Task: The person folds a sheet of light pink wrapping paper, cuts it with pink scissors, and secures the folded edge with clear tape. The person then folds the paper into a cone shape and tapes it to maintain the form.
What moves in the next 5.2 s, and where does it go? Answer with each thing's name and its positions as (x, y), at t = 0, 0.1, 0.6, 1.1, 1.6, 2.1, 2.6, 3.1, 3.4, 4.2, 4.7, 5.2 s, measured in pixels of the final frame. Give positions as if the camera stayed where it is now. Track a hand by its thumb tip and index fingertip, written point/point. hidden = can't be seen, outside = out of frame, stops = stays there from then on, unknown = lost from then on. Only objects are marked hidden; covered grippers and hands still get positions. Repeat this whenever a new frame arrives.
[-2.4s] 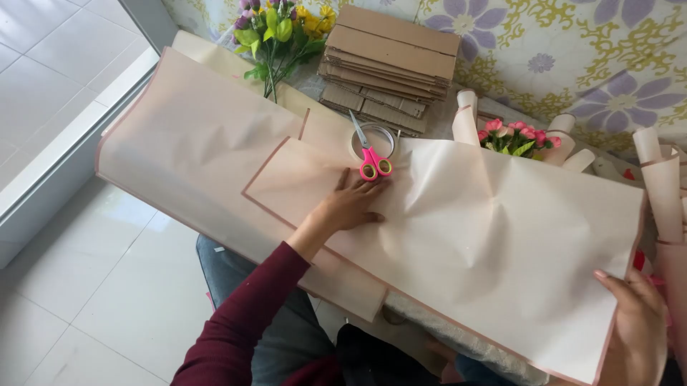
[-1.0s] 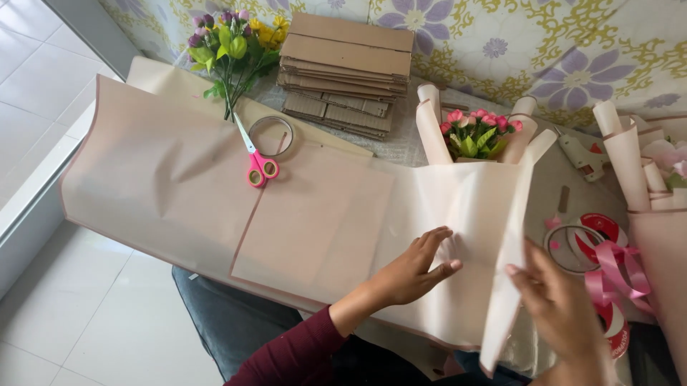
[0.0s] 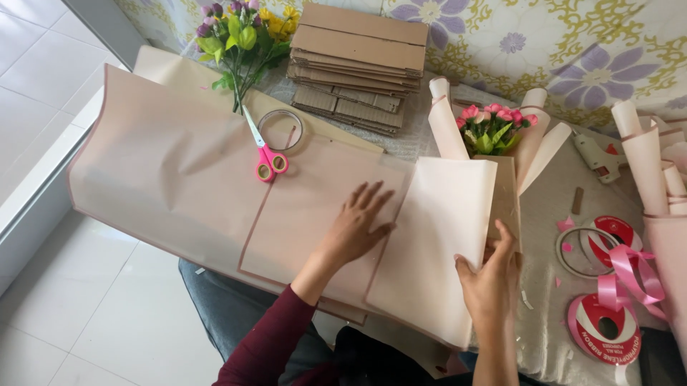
light pink wrapping paper sheet: (370, 231) (367, 235) (358, 229) (364, 223) (363, 218) (364, 217) (362, 223) (369, 223) (366, 223) stops
pink flower bouquet with cardboard base: (497, 177) (489, 180) (515, 189) (552, 201) stops
left hand: (394, 225)/(392, 190) (420, 249)/(423, 205) (416, 256)/(421, 221) (421, 252)/(434, 217) (400, 237)/(401, 200) (392, 241)/(400, 199) (392, 241)/(397, 198) (397, 246)/(394, 192) (408, 228)/(407, 185) (396, 198)/(388, 167) (338, 129)/(313, 108) (415, 210)/(414, 178)
right hand: (458, 261)/(498, 224) (446, 259)/(489, 223) (498, 237)/(557, 217) (431, 247)/(438, 226) (406, 241)/(421, 212) (428, 229)/(432, 193) (421, 230)/(430, 190) (423, 226)/(429, 186) (422, 226)/(430, 188) (421, 226)/(421, 188) stops

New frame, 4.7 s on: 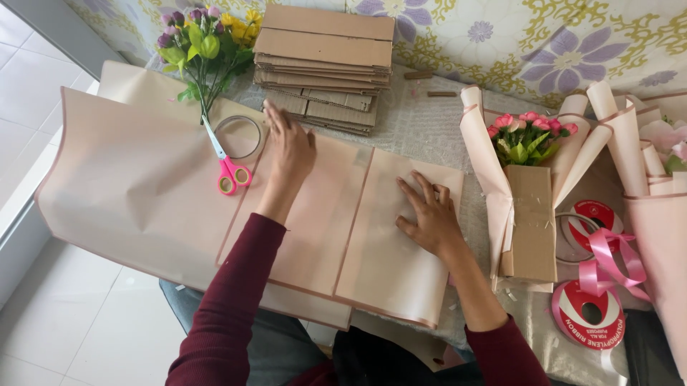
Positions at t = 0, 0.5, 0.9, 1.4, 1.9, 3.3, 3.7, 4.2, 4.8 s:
left hand: (310, 130)/(282, 110) (394, 206)/(390, 174) unknown
right hand: (401, 221)/(399, 183) (398, 221)/(399, 183) (400, 220)/(399, 182) (399, 221)/(400, 182) (422, 199)/(426, 178) (457, 201)/(456, 179) (458, 205)/(457, 183) (454, 200)/(459, 180) (454, 208)/(458, 184)

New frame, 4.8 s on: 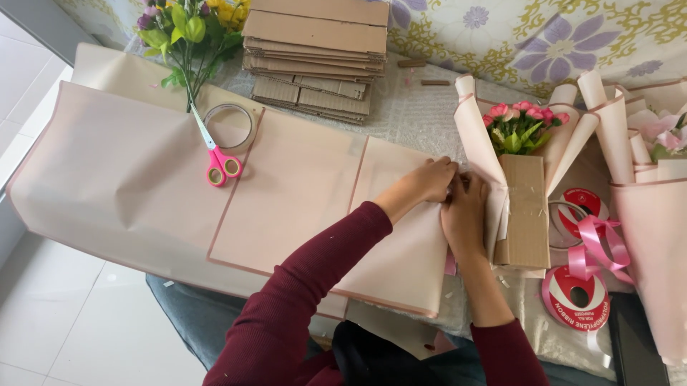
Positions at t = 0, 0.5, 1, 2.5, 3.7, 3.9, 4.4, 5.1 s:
left hand: (444, 191)/(456, 169) (444, 191)/(455, 172) (438, 197)/(455, 163) (439, 200)/(453, 164) (438, 197)/(449, 166) (426, 187)/(451, 156) (385, 174)/(382, 149) (330, 166)/(312, 139)
right hand: (447, 197)/(452, 173) (449, 230)/(449, 223) (457, 272)/(457, 283) (444, 264)/(444, 260) (448, 189)/(441, 184) (452, 185)/(450, 173) (439, 187)/(440, 171) (377, 178)/(380, 158)

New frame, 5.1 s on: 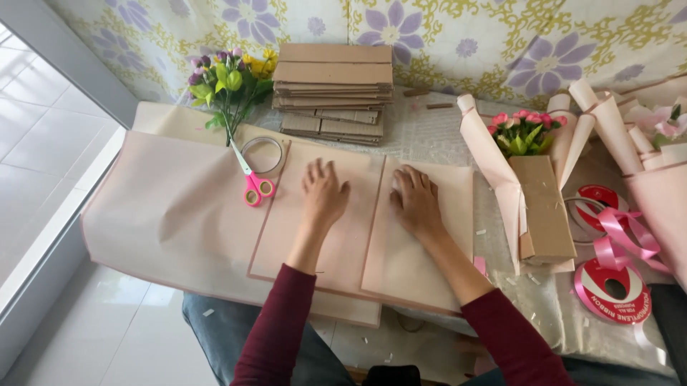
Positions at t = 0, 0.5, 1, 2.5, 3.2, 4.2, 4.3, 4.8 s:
pink-handled scissors: (252, 180) (252, 180) (252, 180) (252, 180) (219, 160) (443, 212) (441, 215) (461, 223)
left hand: (349, 186)/(331, 164) (314, 208)/(282, 183) (406, 217)/(403, 214) (337, 238)/(330, 199) (233, 167)/(221, 163) (443, 209)/(448, 216) (441, 210)/(448, 216) (403, 171)/(398, 155)
right hand: (393, 192)/(394, 174) (400, 184)/(408, 161) (438, 207)/(459, 194) (488, 217)/(510, 188) (389, 236)/(387, 222) (440, 240)/(442, 232) (440, 242)/(462, 235) (431, 251)/(450, 221)

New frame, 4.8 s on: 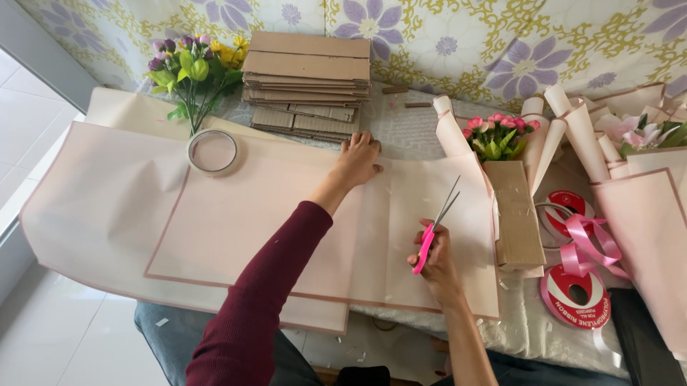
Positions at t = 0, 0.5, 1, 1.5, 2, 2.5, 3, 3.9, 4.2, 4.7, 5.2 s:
light pink wrapping paper sheet: (331, 227) (334, 204) (338, 209) (340, 205) (345, 205) (352, 201) stops
pink-handled scissors: (433, 228) (417, 238) (421, 238) (419, 322) (419, 282) (428, 277) (427, 279) (426, 279) (426, 281) (430, 283) (429, 289)
left hand: (380, 170)/(376, 153) (359, 131)/(362, 129) (393, 277)/(391, 248) (391, 257)/(393, 249) (396, 275)/(404, 272) (397, 235)/(400, 236) (413, 251)/(417, 256) (412, 252)/(416, 252) (414, 252)/(419, 260) (416, 255)/(422, 263) (402, 275)/(409, 244)
right hand: (404, 254)/(424, 223) (410, 264)/(402, 239) (419, 245)/(406, 241) (429, 325)/(408, 342) (418, 290)/(405, 292) (424, 295)/(410, 281) (429, 299)/(414, 293) (429, 300)/(415, 297) (428, 305)/(419, 303) (430, 311)/(425, 307) (430, 314)/(422, 309)

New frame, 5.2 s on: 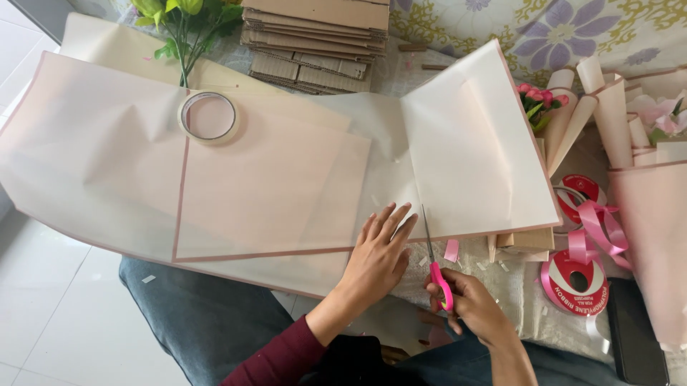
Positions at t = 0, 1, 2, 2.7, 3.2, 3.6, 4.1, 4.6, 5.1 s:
light pink wrapping paper sheet: (360, 172) (360, 172) (360, 176) (355, 183) (350, 185) (353, 185) (347, 186) (289, 178) (277, 167)
pink-handled scissors: (434, 266) (435, 264) (433, 234) (428, 206) (422, 182) (416, 155) (420, 98) (383, 165) (343, 190)
left hand: (405, 249)/(415, 218) (422, 242)/(425, 242) (424, 245)/(424, 243) (421, 247)/(422, 250) (422, 255)/(423, 256) (427, 254)/(427, 257) (429, 268)/(429, 253) (324, 214)/(313, 167) (308, 212)/(304, 160)
right hand: (428, 290)/(420, 284) (435, 290)/(424, 287) (433, 257)/(426, 263) (424, 223)/(440, 237) (437, 208)/(442, 210) (429, 176)/(429, 181) (411, 114)/(425, 127) (386, 189)/(398, 176) (354, 209)/(364, 192)

